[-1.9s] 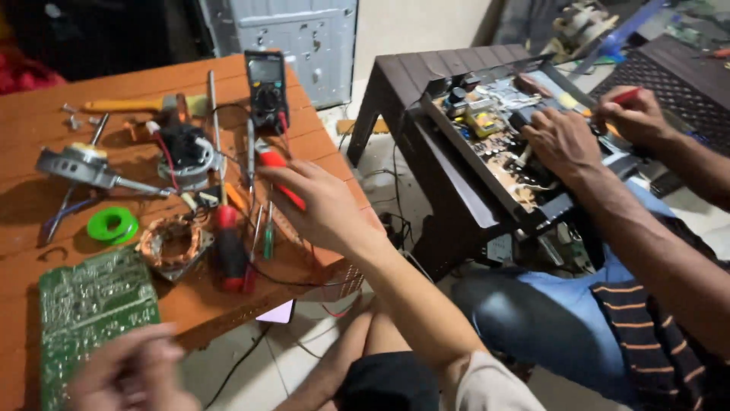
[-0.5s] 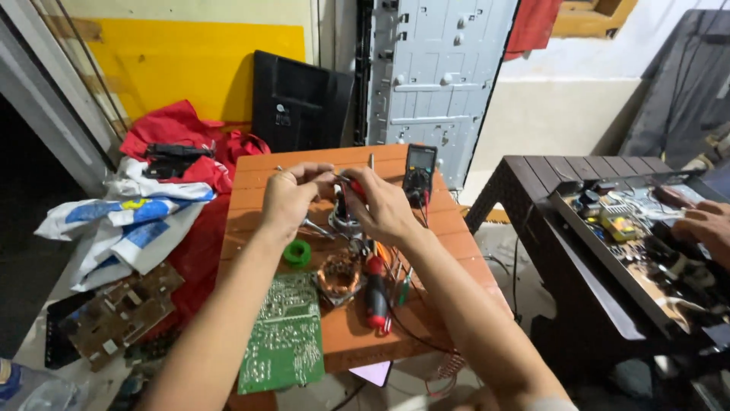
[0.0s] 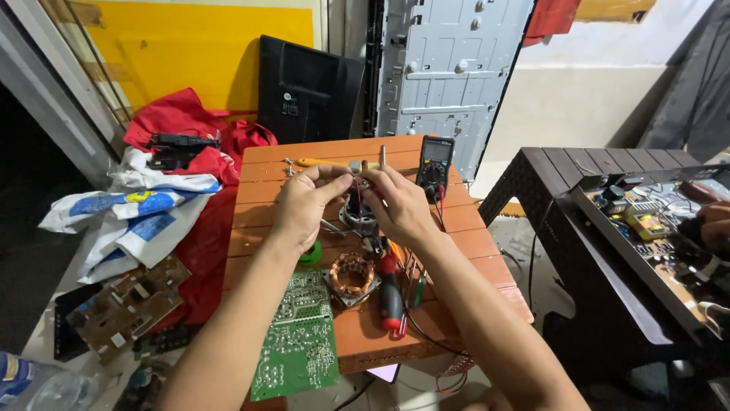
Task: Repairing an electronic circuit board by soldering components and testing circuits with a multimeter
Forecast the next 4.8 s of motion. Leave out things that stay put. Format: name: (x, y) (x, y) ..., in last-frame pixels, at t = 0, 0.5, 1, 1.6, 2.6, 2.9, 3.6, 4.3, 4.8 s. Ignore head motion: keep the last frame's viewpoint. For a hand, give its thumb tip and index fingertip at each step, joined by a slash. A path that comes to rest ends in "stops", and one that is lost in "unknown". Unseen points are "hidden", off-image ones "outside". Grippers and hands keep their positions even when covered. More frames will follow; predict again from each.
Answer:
left hand: (350, 178)/(347, 170) (353, 183)/(349, 174) (357, 188)/(353, 176) (351, 194)/(353, 182) (351, 190)/(348, 183) (351, 190)/(347, 180) (352, 185)/(341, 180) (357, 188)/(356, 178) (361, 186)/(363, 176)
right hand: (360, 191)/(355, 171) (365, 186)/(360, 181) (381, 187)/(378, 178) (367, 199)/(360, 186) (372, 190)/(371, 179) (368, 192)/(367, 183) (363, 187)/(365, 184) (375, 185)/(370, 176) (369, 188)/(366, 181)

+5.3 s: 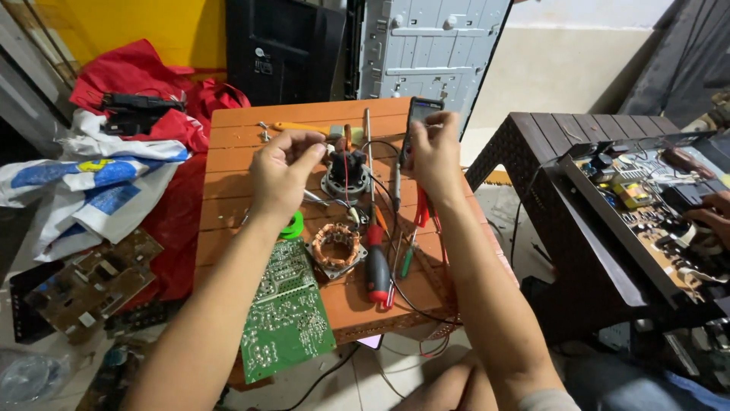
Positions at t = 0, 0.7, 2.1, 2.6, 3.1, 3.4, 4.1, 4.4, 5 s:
red utility knife: (422, 196) (414, 205) outside outside (377, 409) (378, 409) (391, 404) (411, 384) (386, 398)
short thin wire: (327, 145) (328, 139) hidden hidden hidden hidden hidden hidden (354, 371)
left hand: (324, 149)/(324, 138) (322, 139)/(323, 140) (336, 342)/(333, 334) (327, 341)/(326, 332) (335, 336)/(333, 331) (334, 339)/(331, 333) (339, 339)/(334, 334) (330, 338)/(330, 334) (341, 373)/(345, 367)
right hand: (418, 123)/(429, 121) (385, 138)/(387, 130) outside outside/(383, 356) (362, 365)/(358, 334) (362, 365)/(357, 336) (359, 361)/(368, 349) (378, 346)/(381, 330) (365, 383)/(369, 349)

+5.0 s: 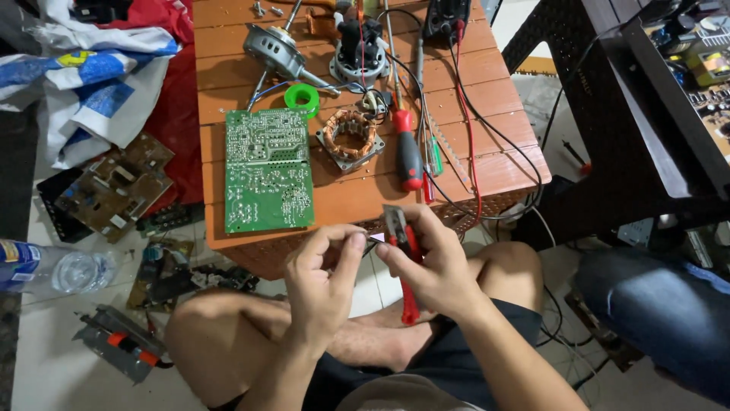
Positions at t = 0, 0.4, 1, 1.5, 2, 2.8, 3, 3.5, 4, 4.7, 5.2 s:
red utility knife: (404, 263) (408, 258) (407, 253) (402, 270) (399, 281) (422, 284) (420, 283) (428, 272) (402, 276) stops
short thin wire: (372, 239) (375, 243) (370, 242) (370, 223) (367, 220) (365, 219) (364, 218) (358, 217) (358, 221) (359, 219) (365, 220)
left hand: (360, 239)/(363, 234) (367, 247)/(372, 244) (365, 247)/(366, 245) (356, 215)/(359, 218) (356, 215)/(357, 215) (360, 220)/(360, 214) (357, 219)/(360, 215) (348, 220)/(353, 216) (348, 221)/(352, 216) (356, 225)/(356, 217) (361, 221)/(360, 218)
right hand: (384, 249)/(387, 219) (381, 255)/(396, 223) (378, 246)/(395, 219) (388, 234)/(386, 213) (381, 243)/(379, 219) (385, 238)/(394, 227) (386, 237)/(392, 227) (401, 229)/(401, 213) (380, 245)/(379, 218) (379, 242)/(376, 219) (387, 245)/(380, 213)

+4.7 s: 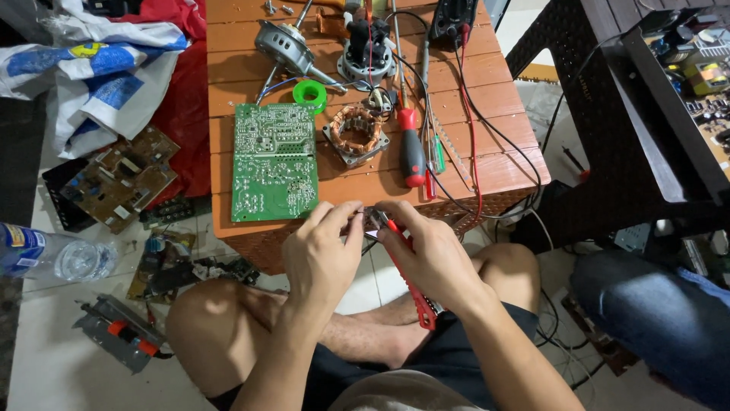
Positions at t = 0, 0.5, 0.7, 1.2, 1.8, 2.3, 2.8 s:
right hand: (383, 234)/(381, 212) (391, 237)/(386, 206) (391, 236)/(388, 208) (393, 232)/(389, 217) (383, 239)/(382, 206) (383, 233)/(383, 219) (398, 241)/(396, 212)

